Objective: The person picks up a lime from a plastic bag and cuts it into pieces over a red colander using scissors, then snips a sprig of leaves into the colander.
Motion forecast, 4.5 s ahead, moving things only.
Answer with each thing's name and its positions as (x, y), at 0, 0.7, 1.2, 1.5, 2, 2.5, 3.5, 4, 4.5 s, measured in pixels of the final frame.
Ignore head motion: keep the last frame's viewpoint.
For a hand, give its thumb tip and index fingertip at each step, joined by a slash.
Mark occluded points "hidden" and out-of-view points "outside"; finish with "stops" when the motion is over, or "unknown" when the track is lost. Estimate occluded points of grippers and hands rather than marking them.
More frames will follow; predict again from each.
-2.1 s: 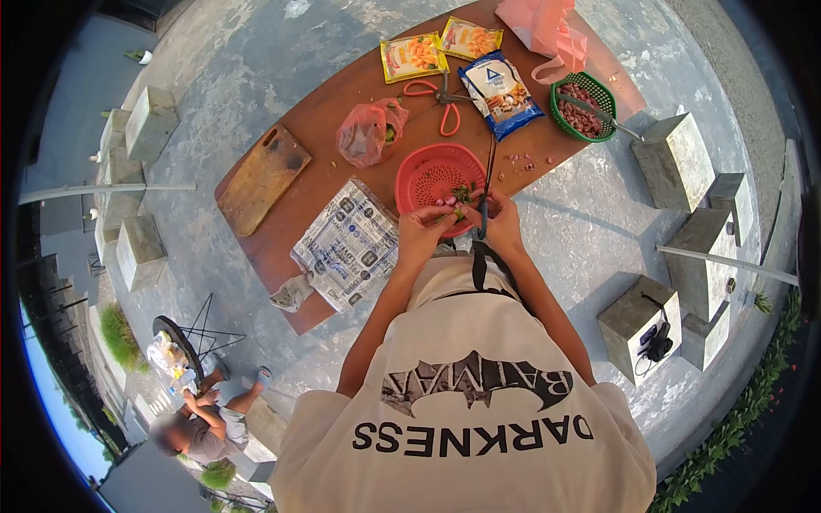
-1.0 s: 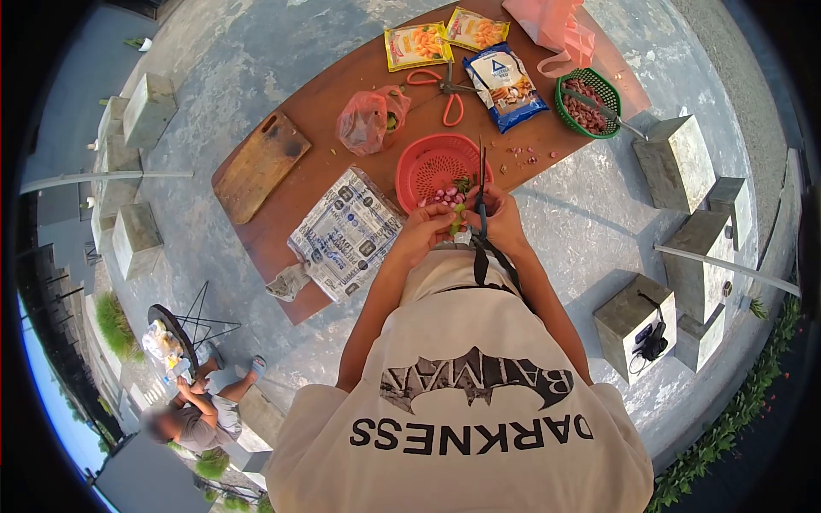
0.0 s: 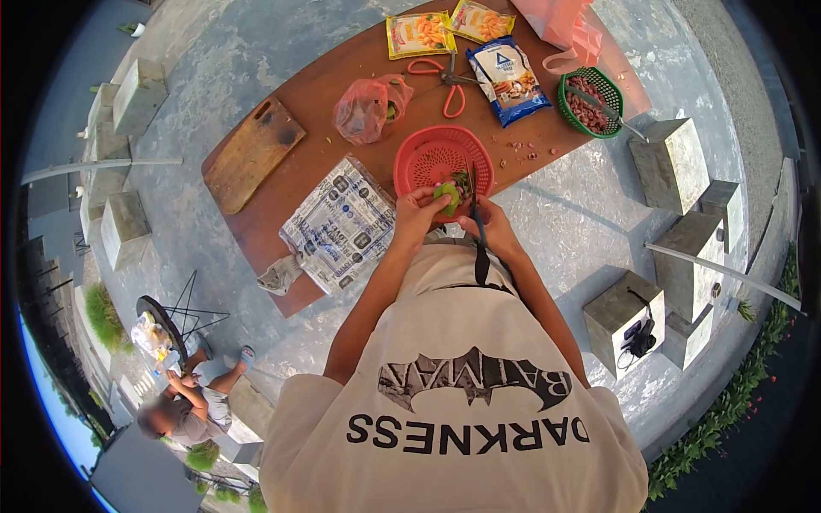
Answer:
right hand: (458, 218)/(463, 205) (455, 231)/(461, 229) stops

